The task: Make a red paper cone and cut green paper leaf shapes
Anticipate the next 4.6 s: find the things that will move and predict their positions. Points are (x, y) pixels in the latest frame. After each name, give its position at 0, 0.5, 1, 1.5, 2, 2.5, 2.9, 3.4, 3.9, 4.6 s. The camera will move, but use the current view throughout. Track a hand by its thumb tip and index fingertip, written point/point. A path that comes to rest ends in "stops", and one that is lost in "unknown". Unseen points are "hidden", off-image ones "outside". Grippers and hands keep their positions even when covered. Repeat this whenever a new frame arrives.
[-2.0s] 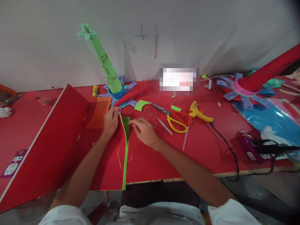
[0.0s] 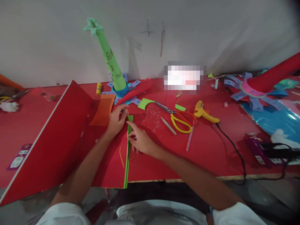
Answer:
large green paper sheet: (130, 125) (131, 126) (130, 130) (130, 130) (130, 130) (130, 129) (129, 134) (129, 138) (130, 139) (161, 127)
left hand: (127, 110)/(129, 107) (127, 110)/(129, 107) (126, 109)/(129, 107) (126, 109)/(129, 107) (126, 109)/(129, 107) (126, 109)/(129, 108) (132, 117)/(130, 104) (124, 135)/(128, 121) (122, 141)/(128, 126) (89, 148)/(102, 139)
right hand: (130, 139)/(125, 122) (130, 139)/(125, 124) (129, 140)/(123, 126) (128, 140)/(122, 128) (129, 140)/(122, 128) (130, 139)/(123, 128) (128, 139)/(126, 123) (129, 140)/(126, 122) (131, 139)/(124, 124) (172, 114)/(173, 115)

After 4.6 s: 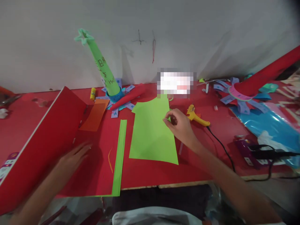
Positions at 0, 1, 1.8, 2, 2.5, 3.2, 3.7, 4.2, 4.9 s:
large green paper sheet: (153, 133) (157, 116) (159, 129) (155, 134) (155, 138) (162, 149) (154, 146) (155, 149) (156, 141)
small white earbud: (89, 148) (94, 128) stops
left hand: (81, 155)/(95, 146) (134, 110)/(131, 101) (138, 101)/(139, 92) (138, 95)/(136, 85) (143, 105)/(148, 100) (146, 110)/(149, 110) (139, 106)/(144, 111) (146, 114)/(146, 120) (141, 106)/(145, 106)
right hand: (164, 119)/(165, 120) (175, 112)/(177, 99) (177, 111)/(192, 93) (171, 114)/(184, 96) (171, 115)/(175, 119) (167, 117)/(173, 122) (167, 117)/(174, 123) (165, 119)/(170, 123) (169, 115)/(170, 117)

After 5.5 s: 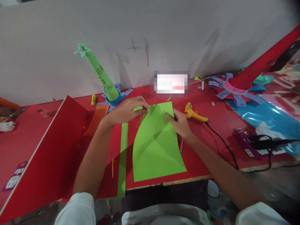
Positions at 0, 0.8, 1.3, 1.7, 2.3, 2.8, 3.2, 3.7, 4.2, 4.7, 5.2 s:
large green paper sheet: (157, 143) (160, 144) (157, 140) (158, 143) (155, 142) (156, 151) (155, 152) (155, 153) (153, 151) (152, 153) (154, 155)
left hand: (147, 111)/(147, 113) (140, 111)/(139, 112) (134, 110)/(137, 113) (144, 118)/(144, 121) (149, 104)/(143, 109) (152, 105)/(148, 110) (153, 108)/(149, 111) (156, 111)/(151, 113) (159, 113)/(156, 109) (164, 114)/(162, 110) (159, 117)/(163, 109)
right hand: (166, 115)/(165, 115) (167, 113)/(168, 115) (170, 111)/(172, 114) (168, 112)/(169, 115) (167, 113)/(167, 114) (164, 123)/(154, 116) (163, 121)/(156, 117) (162, 123)/(156, 120) (160, 118)/(160, 119) (162, 118)/(164, 118) (161, 119)/(166, 122)

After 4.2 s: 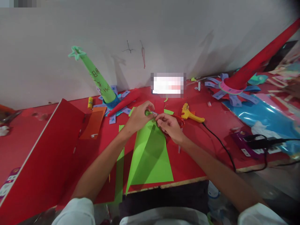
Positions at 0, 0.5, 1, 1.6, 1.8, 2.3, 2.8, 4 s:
large green paper sheet: (150, 154) (149, 156) (151, 158) (155, 156) (156, 156) (155, 156) (160, 154) (160, 149)
left hand: (156, 115)/(153, 111) (160, 115)/(158, 112) (156, 119)/(160, 111) (157, 117)/(157, 111) (156, 117)/(155, 112) (154, 117)/(154, 110) (155, 116)/(153, 110) (154, 113)/(151, 106)
right hand: (157, 120)/(156, 121) (158, 120)/(161, 120) (158, 121)/(163, 124) (160, 119)/(163, 122) (160, 119)/(164, 122) (162, 118)/(167, 121) (158, 117)/(159, 120) (163, 114)/(164, 121)

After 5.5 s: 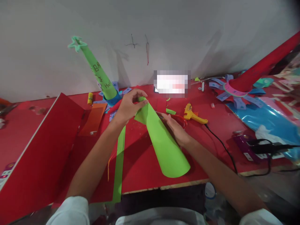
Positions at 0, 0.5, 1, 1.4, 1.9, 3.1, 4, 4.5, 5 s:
large green paper sheet: (162, 140) (159, 147) (168, 148) (171, 148) (171, 148) (178, 153) (166, 133) (163, 122) (151, 118)
left hand: (148, 102)/(146, 98) (148, 104)/(145, 100) (153, 108)/(150, 104) (148, 114)/(152, 105) (152, 114)/(156, 105) (164, 116)/(161, 110) (149, 97)/(145, 90) (143, 90)/(138, 86) (138, 104)/(136, 95)
right hand: (163, 116)/(156, 114) (157, 133)/(150, 122) (156, 130)/(152, 125) (160, 133)/(154, 125) (161, 132)/(151, 124) (161, 116)/(165, 120) (149, 99)/(155, 105) (151, 111)/(147, 95) (155, 122)/(153, 111)

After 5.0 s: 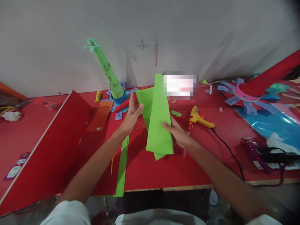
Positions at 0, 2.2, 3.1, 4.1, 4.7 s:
large green paper sheet: (157, 118) (137, 112) (137, 112) (154, 133) (167, 125)
scissors with yellow and red handles: (177, 122) (177, 122) (174, 116) hidden hidden
yellow hot glue gun: (199, 119) hidden (207, 115) stops
left hand: (146, 103)/(144, 94) (124, 108)/(125, 107) (124, 108)/(125, 108) (140, 118)/(141, 116) (145, 131)/(149, 131)

